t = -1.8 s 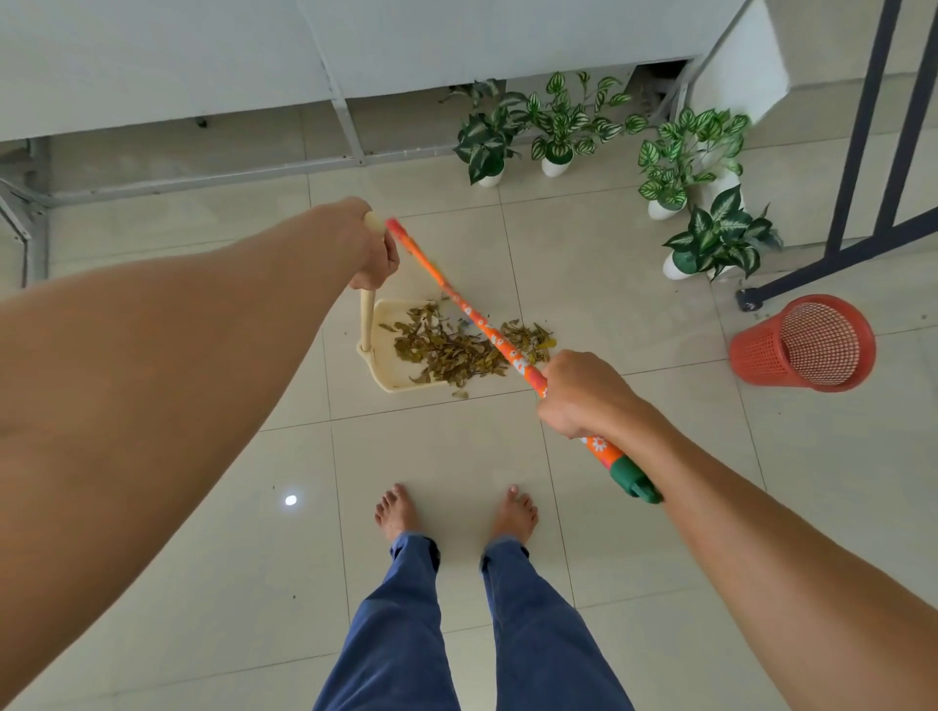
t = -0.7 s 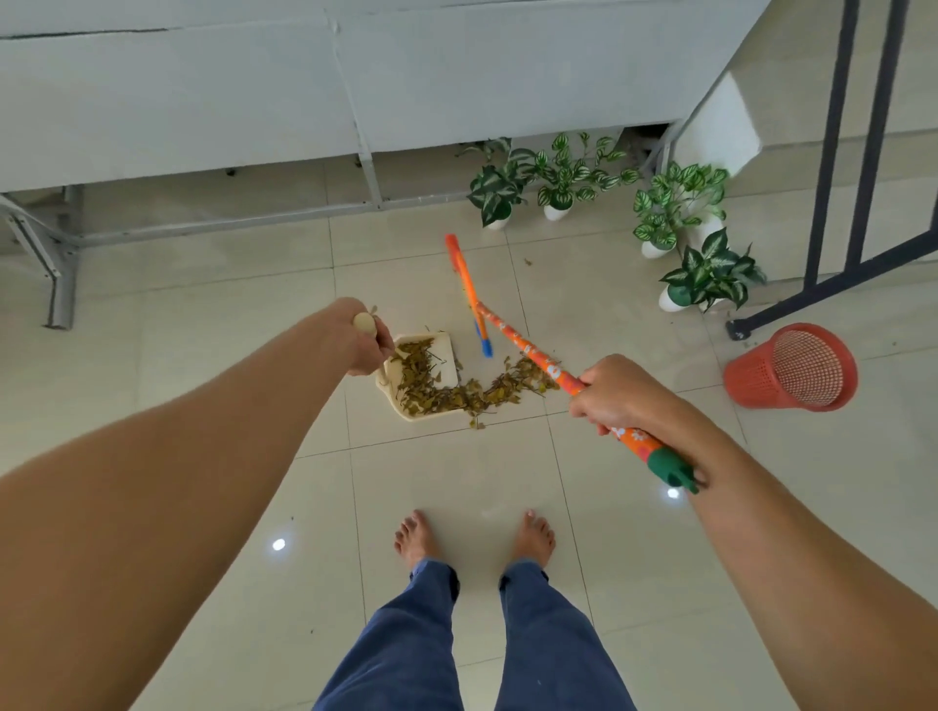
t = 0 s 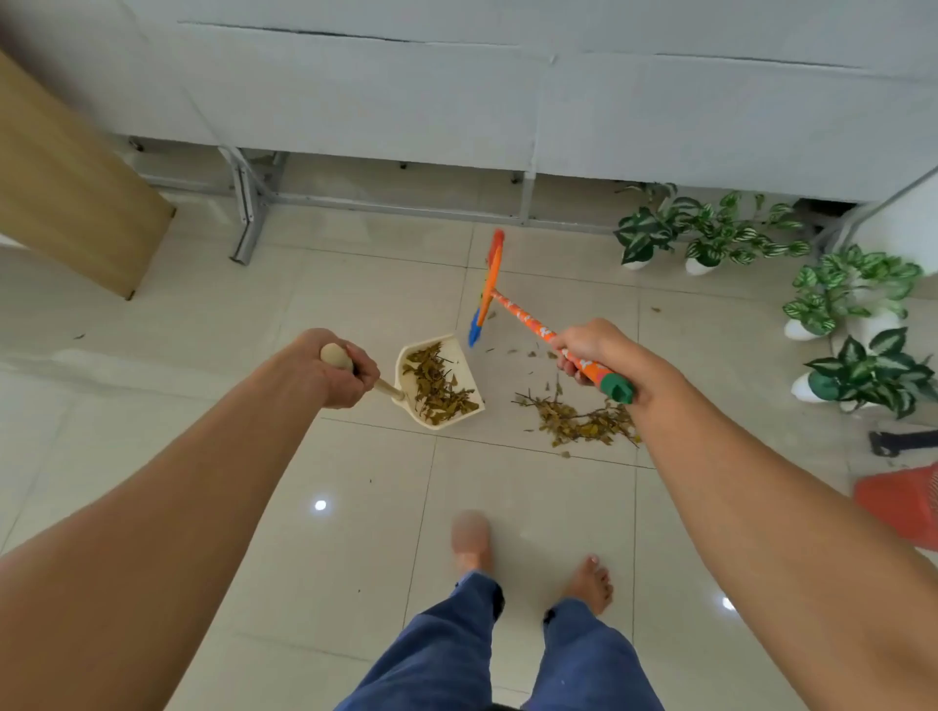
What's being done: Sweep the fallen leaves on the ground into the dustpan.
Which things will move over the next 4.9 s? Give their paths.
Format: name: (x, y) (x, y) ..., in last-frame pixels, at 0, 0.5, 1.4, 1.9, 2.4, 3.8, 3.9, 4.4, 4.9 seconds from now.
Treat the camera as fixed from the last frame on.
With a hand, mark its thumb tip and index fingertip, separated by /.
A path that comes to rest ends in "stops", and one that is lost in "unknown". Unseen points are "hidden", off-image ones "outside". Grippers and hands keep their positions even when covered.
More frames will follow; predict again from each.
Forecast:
orange broom with multicolored bristles: (532, 324) (550, 361) (719, 367) (805, 412) (798, 455) (680, 481) (685, 513) (609, 472) (576, 470)
cream long-handled dustpan: (432, 383) (458, 390) (531, 412) hidden hidden hidden hidden hidden hidden
pile of dry fallen leaves: (437, 386) (503, 400) (639, 429) (639, 429) (639, 429) (547, 420) (546, 421) (511, 413) (496, 410)
right hand: (556, 347)/(556, 356) (575, 390)/(571, 395) (756, 391)/(749, 397) (845, 442)/(851, 445) (825, 506)/(822, 494) (722, 591)/(718, 584) (708, 583)/(705, 586) (650, 552)/(644, 545) (605, 539)/(603, 535)

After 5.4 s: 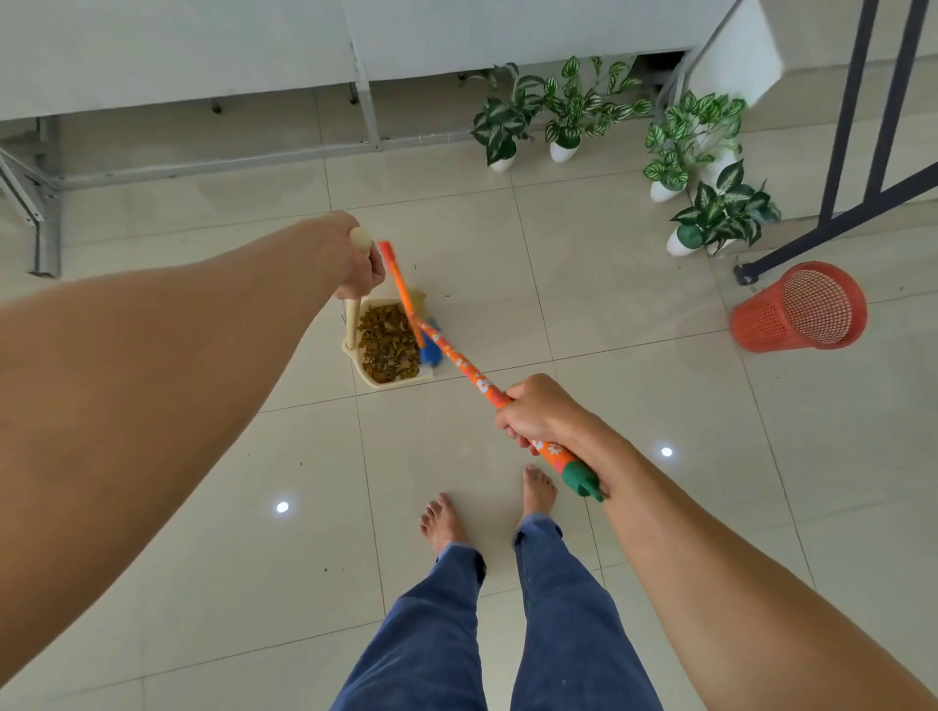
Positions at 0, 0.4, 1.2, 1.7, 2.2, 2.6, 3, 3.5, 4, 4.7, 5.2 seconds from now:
orange broom with multicolored bristles: (463, 365) (475, 299) (481, 288) (541, 294) (623, 273) (525, 356) (515, 352) (485, 363) (461, 382) (477, 372) (476, 413)
right hand: (506, 426)/(505, 426) (530, 340)/(532, 349) (500, 294)/(505, 299) (562, 293)/(559, 289) (659, 307)/(664, 318) (598, 393)/(599, 397) (561, 405)/(561, 404) (553, 409)/(553, 412) (535, 425)/(533, 429) (545, 420)/(545, 423) (546, 456)/(543, 454)

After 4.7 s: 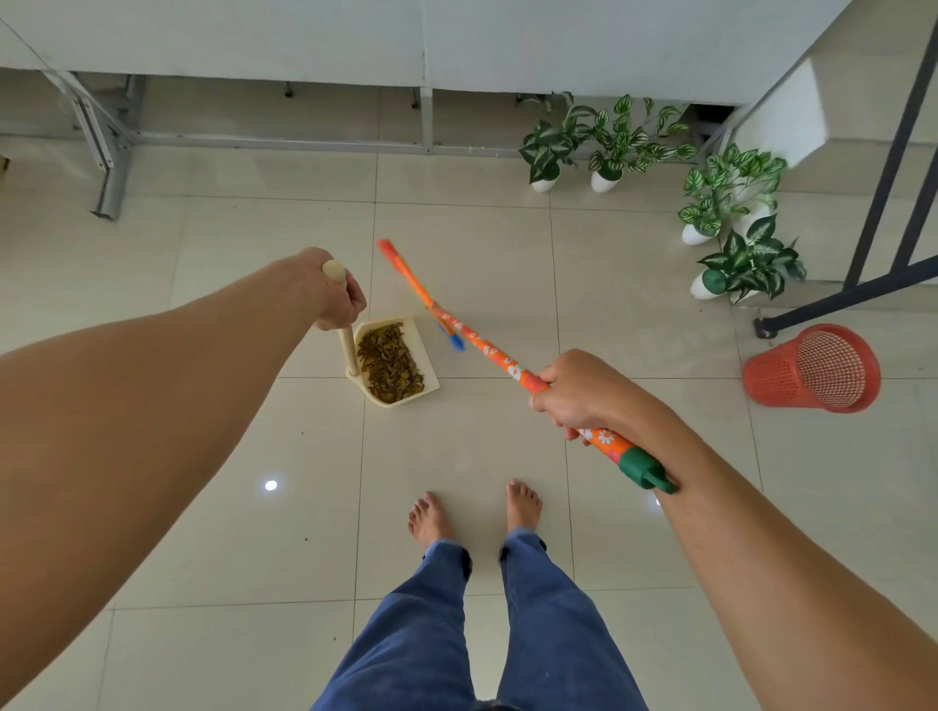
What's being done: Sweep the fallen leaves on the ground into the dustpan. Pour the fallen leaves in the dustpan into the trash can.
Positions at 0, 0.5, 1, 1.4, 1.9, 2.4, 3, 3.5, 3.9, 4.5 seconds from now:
orange broom with multicolored bristles: (488, 349) (480, 387) (602, 387) (697, 415) (718, 412) (706, 481) outside outside outside outside
cream long-handled dustpan: hidden hidden hidden (559, 393) (613, 378) (585, 382) (842, 566) outside outside outside
pile of dry fallen leaves: hidden hidden hidden (526, 369) (572, 344) (563, 345) (766, 476) outside outside outside
right hand: (544, 403)/(543, 407) (539, 438)/(536, 438) (638, 445)/(641, 448) (725, 474)/(720, 475) (745, 480)/(738, 480) (725, 555)/(710, 556) outside outside outside outside

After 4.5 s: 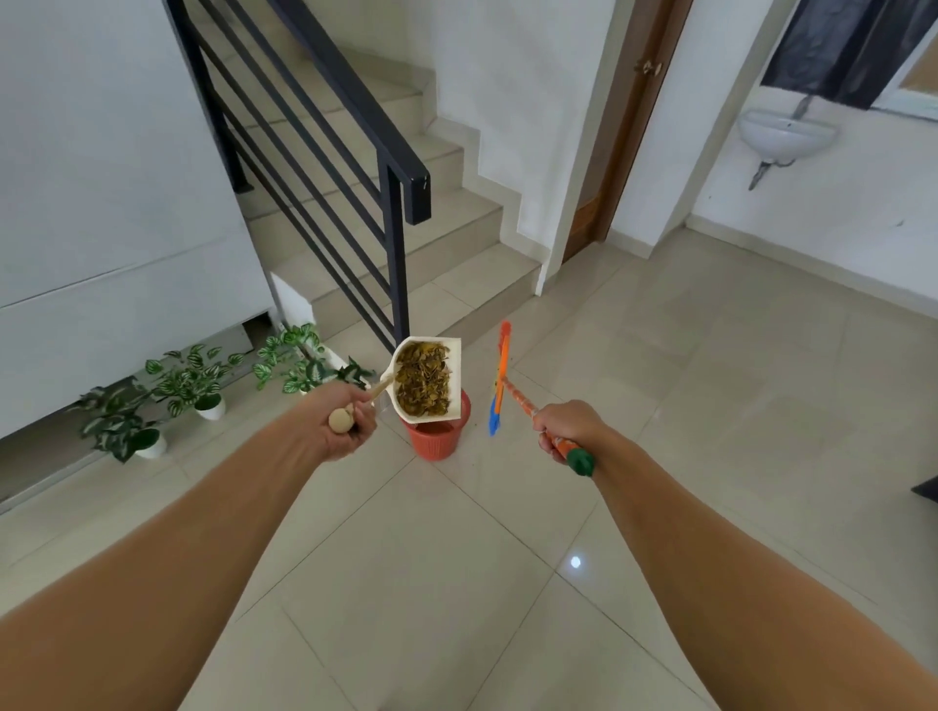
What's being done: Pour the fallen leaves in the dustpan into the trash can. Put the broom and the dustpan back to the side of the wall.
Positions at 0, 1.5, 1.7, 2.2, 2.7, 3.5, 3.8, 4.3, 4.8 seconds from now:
orange broom with multicolored bristles: (523, 402) (555, 356) (553, 355) (555, 353) (562, 355) (552, 370) (464, 426) (137, 660) outside
cream long-handled dustpan: (422, 380) (476, 360) (474, 362) (479, 350) (487, 345) (476, 367) (376, 436) outside outside
pile of dry fallen leaves: (422, 378) (453, 369) (457, 380) (470, 399) (476, 414) (476, 414) hidden hidden hidden
left hand: (372, 403)/(374, 403) (457, 400)/(458, 399) (457, 401)/(454, 400) (461, 395)/(457, 395) (470, 394)/(469, 395) (439, 412)/(442, 412) (328, 493)/(331, 495) outside outside
right hand: (545, 434)/(536, 435) (577, 371)/(572, 369) (574, 369)/(569, 368) (577, 369)/(571, 367) (583, 368)/(577, 367) (572, 386)/(566, 383) (482, 432)/(458, 429) (172, 644)/(146, 653) outside

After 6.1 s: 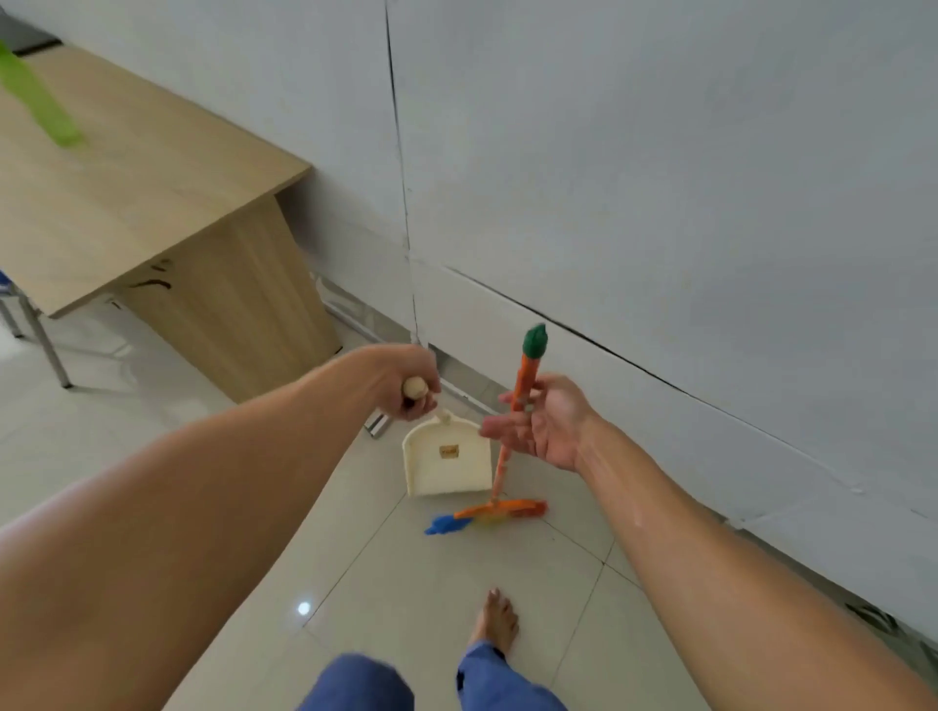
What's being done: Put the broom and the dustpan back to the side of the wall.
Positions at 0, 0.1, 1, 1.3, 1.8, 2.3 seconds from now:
orange broom with multicolored bristles: (509, 440) (498, 412) (462, 315) (451, 293) stops
cream long-handled dustpan: (446, 452) (446, 427) (410, 334) (411, 322) (416, 315) (420, 316)
left hand: (429, 398)/(430, 399) (432, 367)/(433, 370) (455, 263)/(440, 261) (460, 244)/(449, 242) (464, 235)/(457, 232) (461, 239)/(457, 233)
right hand: (524, 390)/(498, 406) (513, 372)/(483, 379) (467, 264)/(474, 283) (459, 244)/(464, 261) (472, 243)/(478, 255) (466, 253)/(477, 258)

